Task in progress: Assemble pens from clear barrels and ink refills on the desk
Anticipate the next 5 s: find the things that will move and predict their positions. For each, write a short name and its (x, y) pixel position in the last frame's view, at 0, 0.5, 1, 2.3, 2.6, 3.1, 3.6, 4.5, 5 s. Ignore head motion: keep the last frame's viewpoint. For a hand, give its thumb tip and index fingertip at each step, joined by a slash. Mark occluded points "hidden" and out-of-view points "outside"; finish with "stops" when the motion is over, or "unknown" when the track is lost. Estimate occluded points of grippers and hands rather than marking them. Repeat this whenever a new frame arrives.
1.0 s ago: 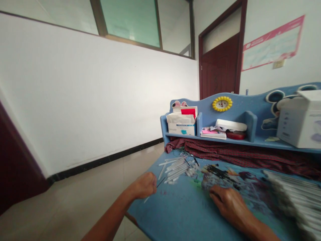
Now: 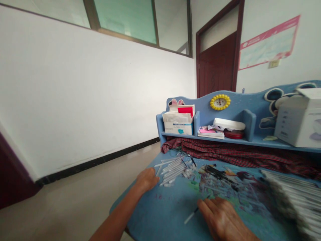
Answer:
black ink refill: (197, 210) (197, 211) (197, 210) (217, 183) (232, 172) (240, 165) (235, 167) hidden hidden
clear pen barrel: hidden (154, 182) hidden (158, 164) (185, 177) (199, 182) (201, 185) (216, 183) (212, 172)
left hand: (157, 177)/(154, 179) (148, 191)/(146, 193) unknown
right hand: (209, 209)/(202, 217) (209, 211)/(205, 219) (207, 211)/(206, 219) (213, 184)/(214, 195) (228, 171)/(225, 173) (239, 164)/(235, 166) (234, 167)/(230, 169) (221, 175)/(220, 178) (237, 164)/(234, 165)

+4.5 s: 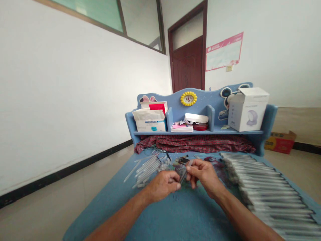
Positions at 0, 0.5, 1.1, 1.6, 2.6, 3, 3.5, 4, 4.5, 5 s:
clear pen barrel: (184, 175) (181, 166) (169, 164) (166, 165) (172, 167) (177, 172) (178, 175) (178, 176) stops
small black pen end plug: hidden hidden hidden hidden hidden (190, 163) (188, 168) (187, 170) (188, 171) hidden
left hand: (182, 187)/(181, 186) (185, 165)/(188, 162) (172, 158)/(176, 160) (169, 155)/(174, 161) (176, 161)/(179, 170) (181, 169)/(183, 178) (184, 173)/(183, 182) (185, 174)/(183, 184) (185, 175)/(183, 185) (185, 176)/(181, 187)
right hand: (187, 167)/(187, 170) (200, 154)/(199, 156) (205, 168)/(205, 169) (205, 166)/(206, 168) (203, 167)/(203, 168) (191, 166)/(192, 165) (189, 170)/(189, 168) (187, 172)/(189, 171) (189, 174)/(188, 170) (188, 174)/(192, 178)

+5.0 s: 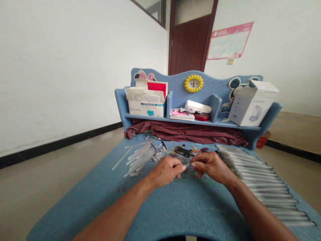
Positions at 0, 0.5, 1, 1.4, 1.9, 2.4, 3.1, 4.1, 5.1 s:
clear pen barrel: (182, 167) (182, 168) (182, 168) (182, 168) (183, 168) (185, 165) (186, 162) (195, 156) (194, 157)
small black pen end plug: hidden hidden hidden hidden hidden hidden (197, 153) (210, 147) (208, 147)
left hand: (186, 167)/(181, 178) (185, 168)/(180, 179) (186, 169)/(181, 179) (186, 169)/(181, 179) (185, 170)/(181, 176) (184, 168)/(182, 170) (183, 171)/(182, 175) (151, 165)/(157, 166) (161, 169)/(154, 171)
right hand: (191, 165)/(193, 170) (191, 164)/(195, 170) (192, 162)/(196, 172) (191, 164)/(195, 171) (189, 165)/(193, 171) (189, 161)/(193, 168) (192, 160)/(191, 167) (197, 153)/(197, 160) (194, 154)/(196, 161)

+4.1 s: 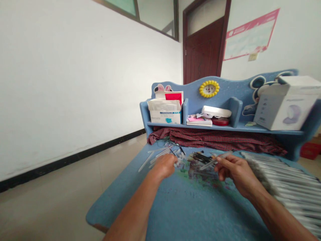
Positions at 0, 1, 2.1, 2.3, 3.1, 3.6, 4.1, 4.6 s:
clear pen barrel: (215, 161) (214, 162) (212, 163) (213, 164) (211, 168) (209, 169) (208, 167) (210, 165)
small black pen end plug: (232, 152) (229, 152) (227, 153) (225, 151) (218, 157) (217, 156) (214, 155) (216, 153)
left hand: (171, 167)/(177, 169) (181, 172)/(174, 173) (199, 177)/(198, 180) (202, 179)/(202, 181) (205, 185)/(206, 185) (207, 184)/(208, 183) (204, 185)/(206, 185) (204, 183)/(202, 183)
right hand: (217, 158)/(218, 165) (214, 159)/(216, 167) (212, 161)/(213, 166) (211, 164)/(211, 166) (208, 174)/(206, 175) (208, 174)/(206, 176) (206, 174)/(205, 176) (207, 170)/(204, 171)

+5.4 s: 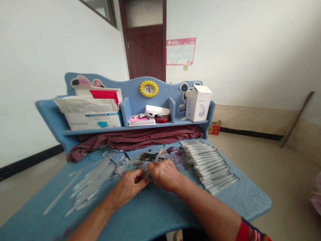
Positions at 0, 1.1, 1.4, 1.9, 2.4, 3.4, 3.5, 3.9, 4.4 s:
clear pen barrel: (155, 161) (223, 183) (222, 183) (224, 185) hidden hidden hidden hidden hidden
left hand: (150, 180)/(144, 185) (153, 183)/(149, 186) (152, 183)/(149, 186) (152, 183)/(149, 186) (147, 185)/(145, 189) (112, 181)/(118, 174) (113, 180)/(120, 173) (120, 171)/(123, 172) (142, 181)/(144, 178)
right hand: (155, 174)/(151, 172) (223, 178)/(220, 182) (223, 179)/(219, 182) (222, 179)/(219, 182) (179, 192)/(181, 196) (142, 183)/(142, 185) (143, 183)/(141, 186) (142, 181)/(142, 183) (146, 177)/(141, 181)

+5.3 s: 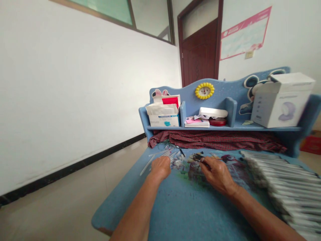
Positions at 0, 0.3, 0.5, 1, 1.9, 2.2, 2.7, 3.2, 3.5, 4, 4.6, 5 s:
black ink refill: (205, 162) (208, 154) (212, 150) (212, 151) (202, 157) hidden hidden hidden hidden hidden hidden hidden
clear pen barrel: hidden hidden (175, 162) (179, 165) (185, 167) (181, 165) (182, 164) (185, 165) (187, 168) (190, 172) (190, 178) (189, 179)
small black pen end plug: hidden hidden hidden hidden hidden hidden hidden (206, 162) (203, 158) (201, 158) (199, 160) (200, 162)
left hand: (166, 167)/(169, 166) (171, 166)/(173, 168) (181, 164)/(181, 165) (188, 165)/(188, 166) (193, 168)/(196, 167) (192, 162)/(193, 161) (192, 161)/(191, 161) (193, 164)/(193, 163) (195, 167)/(195, 167) (197, 170)/(197, 170) stops
right hand: (202, 163)/(200, 166) (205, 154)/(205, 159) (208, 150)/(209, 154) (210, 149)/(210, 152) (202, 156)/(202, 160) (207, 154)/(206, 156) (221, 166)/(217, 168) (209, 164)/(208, 167) (207, 158)/(202, 158) (204, 159)/(198, 158) (202, 160)/(197, 159) (202, 163)/(198, 162)

